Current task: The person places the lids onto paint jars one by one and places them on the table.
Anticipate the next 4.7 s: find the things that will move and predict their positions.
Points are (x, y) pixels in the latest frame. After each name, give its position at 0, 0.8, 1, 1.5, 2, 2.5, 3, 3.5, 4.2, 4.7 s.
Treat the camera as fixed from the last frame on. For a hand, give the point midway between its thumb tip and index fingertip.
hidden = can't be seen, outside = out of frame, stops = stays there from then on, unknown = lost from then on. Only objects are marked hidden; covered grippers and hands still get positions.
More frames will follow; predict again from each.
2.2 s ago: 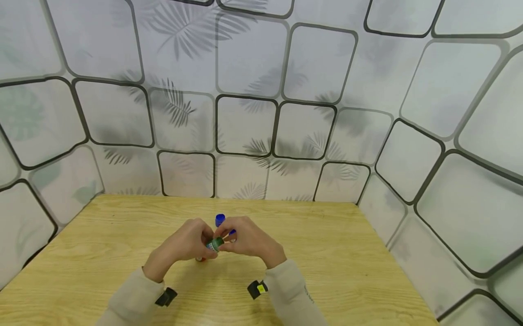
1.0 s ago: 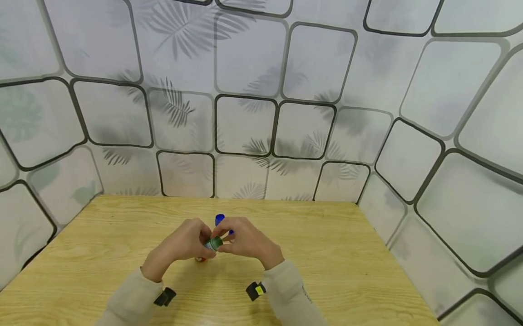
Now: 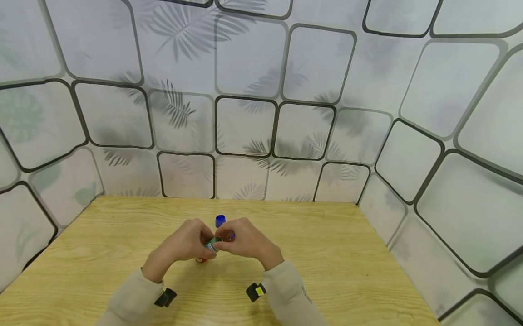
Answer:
green paint jar: (211, 245) (210, 245) (211, 245) (210, 237) (191, 234) (183, 240) (179, 243) stops
green jar lid: (216, 243) (216, 242) (216, 242) (215, 235) (193, 229) (183, 236) (179, 239) stops
left hand: (217, 252) (216, 251) (217, 252) (217, 241) (196, 237) (185, 243) (181, 246) (181, 244) (217, 239) (230, 237)
right hand: (214, 243) (214, 244) (215, 244) (218, 232) (230, 223) (234, 223) (234, 233) (230, 244) (249, 230) (255, 230)

